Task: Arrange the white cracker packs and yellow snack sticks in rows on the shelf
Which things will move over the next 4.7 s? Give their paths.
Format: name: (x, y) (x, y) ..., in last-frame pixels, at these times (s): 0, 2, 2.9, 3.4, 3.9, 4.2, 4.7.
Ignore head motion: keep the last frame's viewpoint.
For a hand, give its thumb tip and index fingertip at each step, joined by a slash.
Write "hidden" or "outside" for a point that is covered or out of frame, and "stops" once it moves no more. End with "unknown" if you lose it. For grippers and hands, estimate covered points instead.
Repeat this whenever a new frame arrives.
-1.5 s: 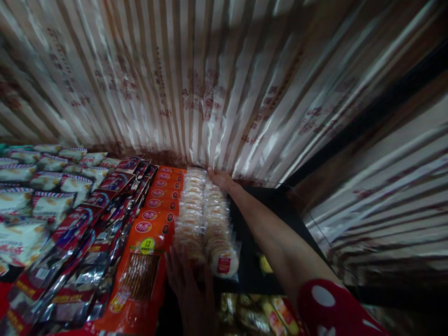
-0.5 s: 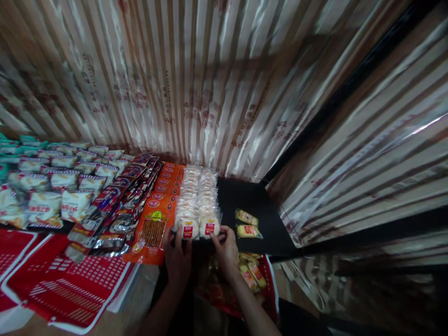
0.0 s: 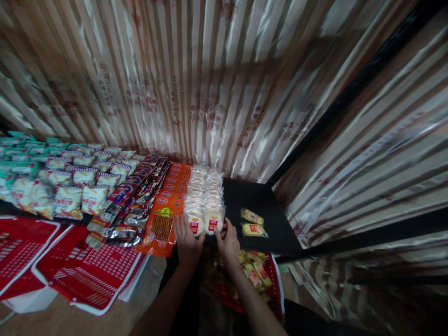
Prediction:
left hand: (202, 230)/(185, 215) (213, 274)/(216, 262) (239, 270)/(235, 258) (216, 266)/(225, 262) (169, 201)/(175, 199) (164, 190)/(169, 189) unknown

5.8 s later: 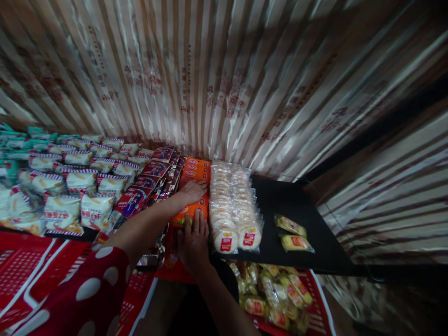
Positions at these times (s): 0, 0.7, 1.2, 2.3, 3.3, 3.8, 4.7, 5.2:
left hand: (202, 193)/(209, 193) (198, 193)/(205, 192) (189, 200)/(195, 197) (194, 234)/(198, 218) (253, 268)/(261, 250) (259, 254)/(262, 236) (254, 243)/(251, 231) (253, 244)/(251, 233)
right hand: (180, 230)/(187, 215) (178, 230)/(186, 214) (181, 229)/(187, 215) (196, 260)/(198, 236) (289, 227)/(280, 215) (276, 194)/(263, 187) (256, 180)/(248, 176) (258, 176)/(248, 173)

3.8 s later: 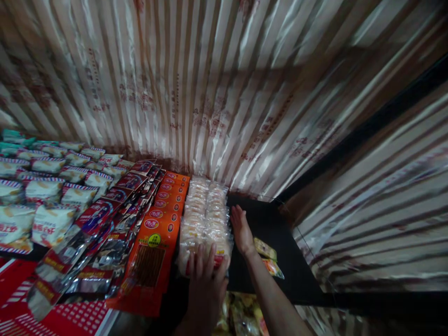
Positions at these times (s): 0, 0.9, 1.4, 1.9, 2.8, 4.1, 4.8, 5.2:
left hand: (225, 276)/(228, 256) (222, 264)/(219, 250) (220, 265)/(218, 252) (209, 287)/(215, 271) (194, 293)/(200, 273) outside outside outside/(261, 331)
right hand: (246, 212)/(237, 204) (228, 197)/(223, 192) (231, 193)/(224, 189) (255, 250)/(241, 234) (216, 256)/(226, 238) outside/(241, 313) outside outside

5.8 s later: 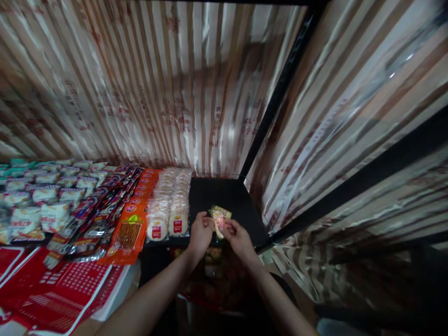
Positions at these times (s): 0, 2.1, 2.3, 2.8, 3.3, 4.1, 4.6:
yellow snack stick pack: (219, 224) (194, 178) stops
yellow snack stick pack: (222, 227) (222, 227) (222, 227) (222, 227) (214, 211) (208, 182) (203, 176)
right hand: (218, 229)/(220, 224) (212, 189)/(210, 187) (225, 203)/(222, 201) (226, 215)/(227, 209) (225, 213)/(229, 207) (210, 188)/(212, 183) (205, 181)/(206, 177)

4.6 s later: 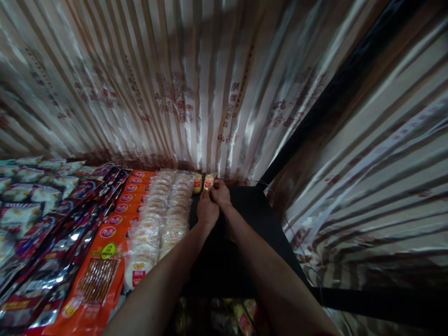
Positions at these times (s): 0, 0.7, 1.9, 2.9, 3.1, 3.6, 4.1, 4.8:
yellow snack stick pack: hidden hidden (238, 273) (235, 279) (238, 266) (232, 232) (226, 190) (217, 183)
left hand: (210, 202)/(209, 191) (208, 200)/(209, 193) (229, 259)/(226, 250) (226, 269)/(222, 246) (226, 261)/(222, 251) (226, 241)/(225, 235) (223, 215)/(225, 197) (220, 210)/(219, 193)
right hand: (211, 187)/(213, 183) (211, 188)/(212, 183) (244, 281)/(241, 270) (249, 275)/(249, 268) (256, 257)/(254, 253) (235, 236)/(237, 229) (228, 193)/(231, 190) (220, 185)/(219, 183)

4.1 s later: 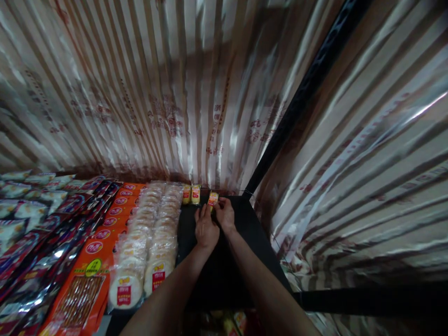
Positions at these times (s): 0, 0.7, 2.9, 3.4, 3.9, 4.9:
yellow snack stick pack: (213, 200) (205, 194) stops
right hand: (215, 203)/(219, 200) (208, 195)/(208, 193) unknown

